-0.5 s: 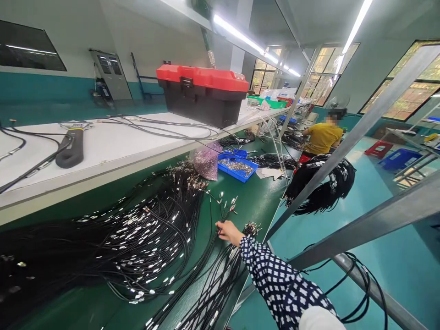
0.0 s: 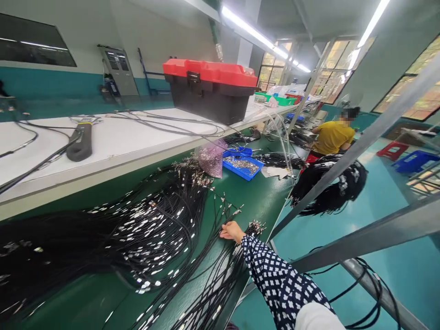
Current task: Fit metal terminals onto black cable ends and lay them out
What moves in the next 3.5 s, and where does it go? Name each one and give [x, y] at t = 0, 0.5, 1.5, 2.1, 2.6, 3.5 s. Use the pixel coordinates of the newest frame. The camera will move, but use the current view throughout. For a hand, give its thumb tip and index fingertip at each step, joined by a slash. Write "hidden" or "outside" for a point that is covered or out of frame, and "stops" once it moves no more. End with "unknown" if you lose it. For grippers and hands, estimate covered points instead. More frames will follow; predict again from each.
small bunch of black cables: [177, 282] [148, 318] outside stops
right hand: [222, 222]/[221, 224] [223, 224]/[223, 226] [219, 214]/[215, 218] [137, 324]/outside [122, 324]/outside outside

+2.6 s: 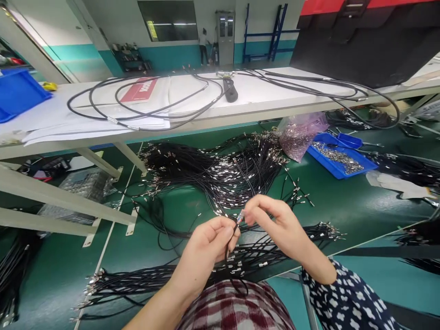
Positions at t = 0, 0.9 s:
single black cable: [230, 246] [231, 255]
left hand: [237, 223]/[237, 237] [236, 232]/[233, 254]
right hand: [244, 214]/[244, 225] [231, 219]/[247, 239]

